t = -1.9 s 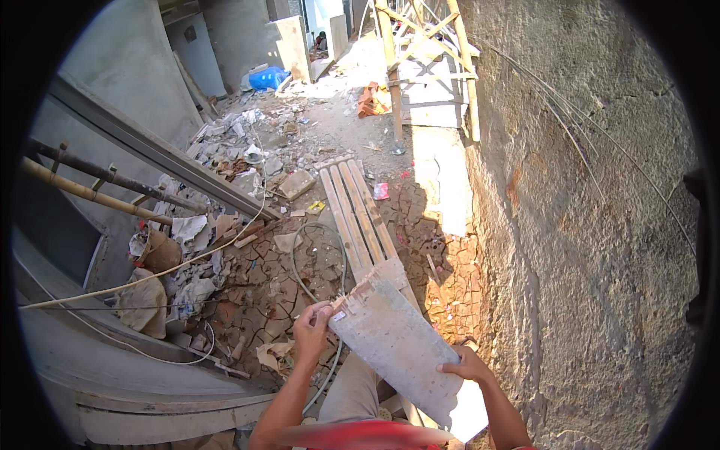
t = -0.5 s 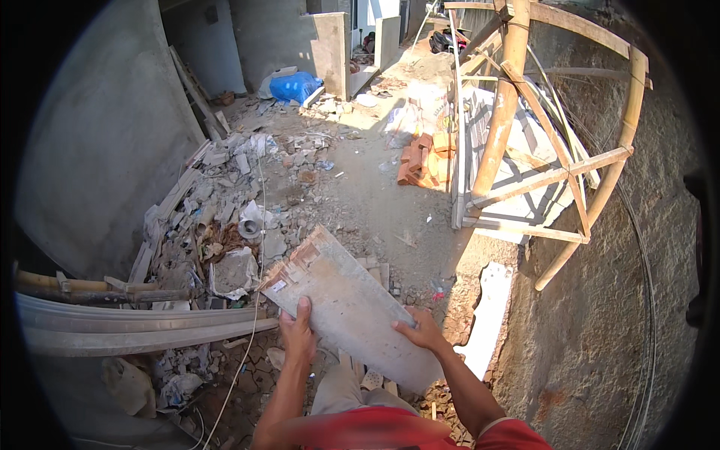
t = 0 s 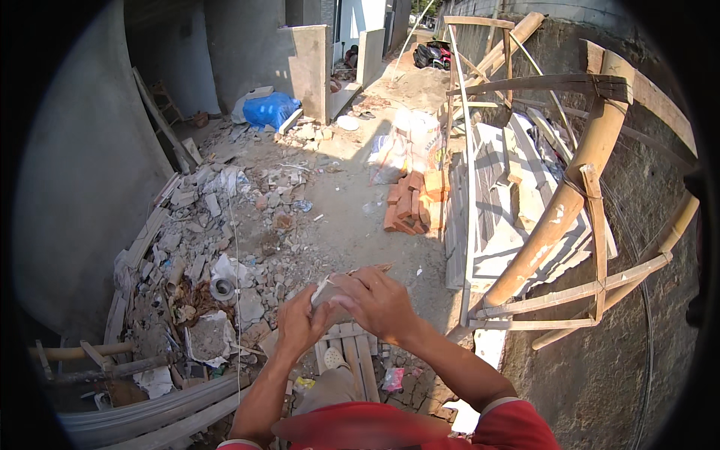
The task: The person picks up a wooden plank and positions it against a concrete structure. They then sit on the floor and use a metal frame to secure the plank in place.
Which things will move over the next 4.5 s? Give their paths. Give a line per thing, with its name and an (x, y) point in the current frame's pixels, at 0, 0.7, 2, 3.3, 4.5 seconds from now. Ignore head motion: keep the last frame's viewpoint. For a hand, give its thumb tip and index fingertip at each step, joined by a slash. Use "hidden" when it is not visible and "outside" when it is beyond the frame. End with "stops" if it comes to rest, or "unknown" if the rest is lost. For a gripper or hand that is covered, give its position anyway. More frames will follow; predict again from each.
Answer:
wooden plank: (326, 295) (329, 204) (311, 121) (248, 103) (211, 81)
left hand: (328, 303)/(320, 289) (331, 208)/(322, 207) (311, 126)/(307, 128) (254, 95)/(255, 102) (209, 85)/(210, 88)
right hand: (341, 301)/(343, 282) (339, 187)/(343, 187) (316, 113)/(319, 113) (254, 95)/(255, 96) (209, 75)/(212, 76)

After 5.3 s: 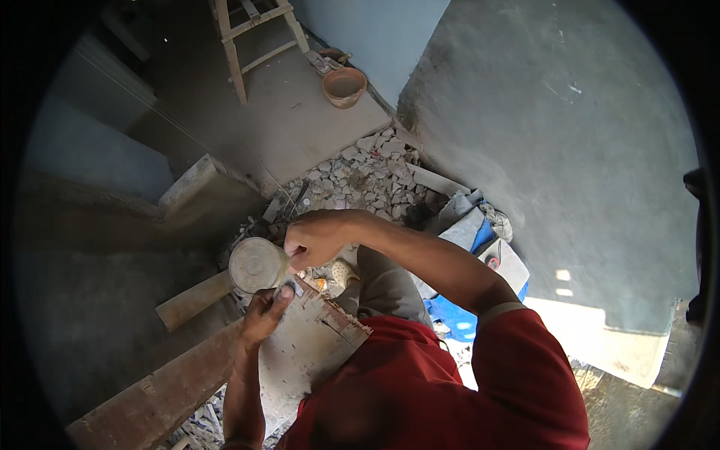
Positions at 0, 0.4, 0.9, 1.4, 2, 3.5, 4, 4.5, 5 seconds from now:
wooden plank: (302, 351) (280, 353) (276, 342) (275, 324) (283, 327) (293, 283) (307, 342) (309, 347) (307, 326)
left hand: (287, 290)/(286, 308) (262, 300)/(257, 318) (252, 303)/(250, 312) (269, 262)/(249, 285) (275, 281)/(258, 282) (311, 300)/(295, 286) (318, 298)/(312, 298) (318, 310)/(306, 303) (311, 302)/(293, 296)
right hand: (296, 268)/(315, 257) (278, 275)/(280, 267) (273, 255)/(282, 273) (273, 238)/(274, 234) (273, 263)/(279, 262) (293, 285)/(303, 296) (289, 302)/(281, 296) (286, 301)/(294, 298) (275, 318)/(279, 308)

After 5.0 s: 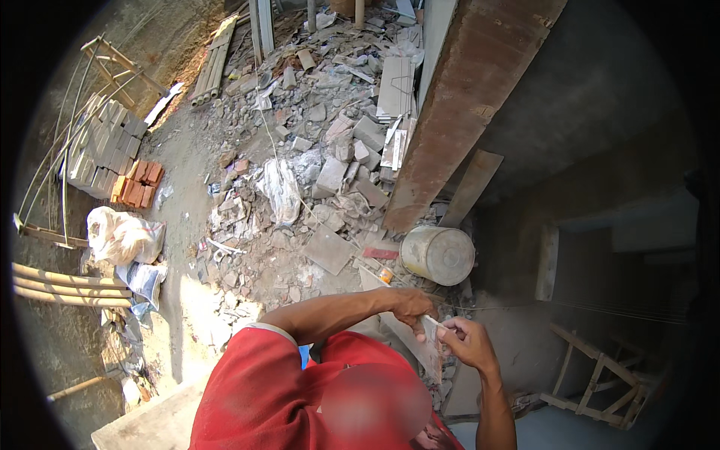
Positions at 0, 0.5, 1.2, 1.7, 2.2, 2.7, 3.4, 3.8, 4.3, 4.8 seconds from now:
wooden plank: (405, 326) (347, 293) (178, 237) (154, 248) (133, 212) (147, 143) (279, 39) (293, 29) (309, 40) (317, 41)
left hand: (417, 342)/(428, 322) (378, 263)/(375, 270) (192, 194)/(204, 221) (172, 214)/(175, 234) (146, 188)/(160, 206) (151, 121)/(155, 140) (269, 20)/(269, 30) (292, 10)/(290, 20) (309, 8)/(305, 17) (322, 13)/(316, 22)
right hand: (441, 332)/(442, 333) (379, 277)/(390, 290) (179, 198)/(187, 218) (166, 214)/(175, 232) (141, 182)/(145, 194) (213, 116)/(216, 124) (381, 144)/(388, 149) (391, 143)/(397, 148) (389, 135)/(390, 141) (394, 130)/(387, 137)

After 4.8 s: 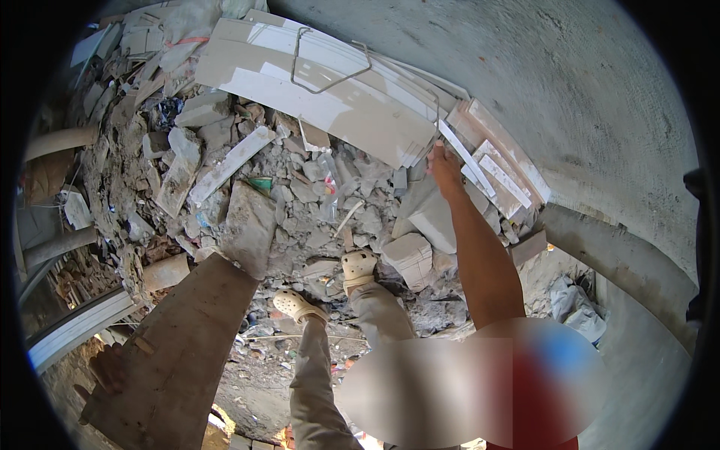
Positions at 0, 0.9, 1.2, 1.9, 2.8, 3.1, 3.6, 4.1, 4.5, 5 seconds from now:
wooden plank: (174, 354) (178, 369) (174, 370) hidden hidden hidden hidden (190, 402) (182, 445) outside
bent metal rod frame: (436, 124) (464, 130) (461, 148) (475, 205) (421, 223) (411, 223) (420, 306) (487, 391) outside (568, 403)
right hand: (434, 143)/(427, 159) (463, 146)/(457, 163) (459, 179)/(450, 199) (493, 231)/(490, 251) (415, 274)/(413, 261) (401, 258)/(406, 245) (438, 330)/(440, 328) (498, 402)/(484, 400) outside (568, 410)/(565, 408)

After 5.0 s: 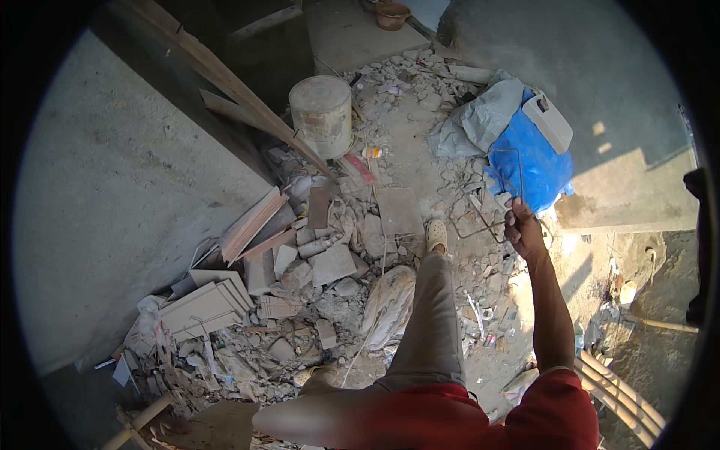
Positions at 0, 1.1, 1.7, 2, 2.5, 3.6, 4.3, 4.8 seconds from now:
wooden plank: (219, 427) outside outside outside outside outside outside outside
bent metal rod frame: (495, 202) (527, 86) (511, 54) outside outside outside outside outside
left hand: (165, 425)/(156, 413) outside outside outside outside outside outside outside
right hand: (519, 199)/(510, 205) (536, 87)/(532, 95) (514, 53)/(515, 62) (458, 1)/(458, 7) outside outside outside outside

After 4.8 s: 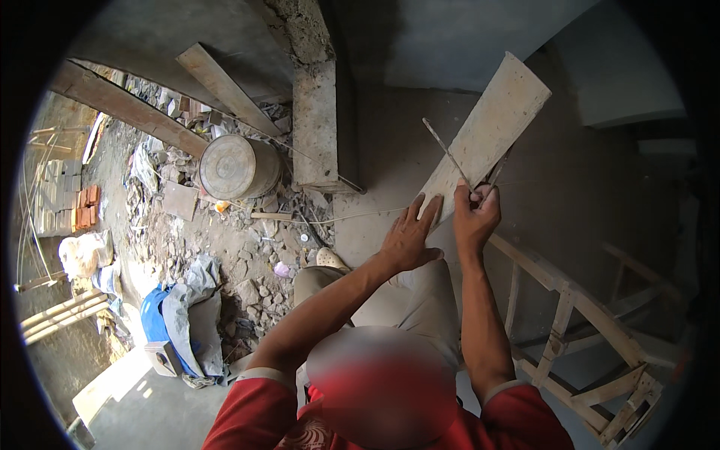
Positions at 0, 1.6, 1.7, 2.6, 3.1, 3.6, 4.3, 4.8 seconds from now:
wooden plank: (472, 146) (298, 215) (286, 235) (286, 205) (299, 205) (308, 192) (307, 172) (325, 148)
bent metal rod frame: (467, 169) (438, 177) (439, 181) (437, 183) (439, 184) (438, 184) (433, 188) (433, 188)
plumb bob on a string: (362, 190) (362, 190) (362, 190) (362, 190) (362, 190) (362, 190) (362, 190) (375, 177)
left hand: (438, 254)/(435, 197) (360, 256)/(362, 249) (352, 263)/(354, 255) (351, 228)/(349, 222) (354, 223)/(351, 217) (355, 214)/(353, 209) (360, 204)/(357, 200) (366, 198)/(362, 192)
right hand: (461, 182)/(473, 197) (430, 183)/(438, 183) (431, 186)/(439, 185) (429, 190)/(437, 190) (429, 191)/(437, 191) (429, 192)/(435, 191) (385, 181)/(383, 168) (374, 168)/(370, 166)

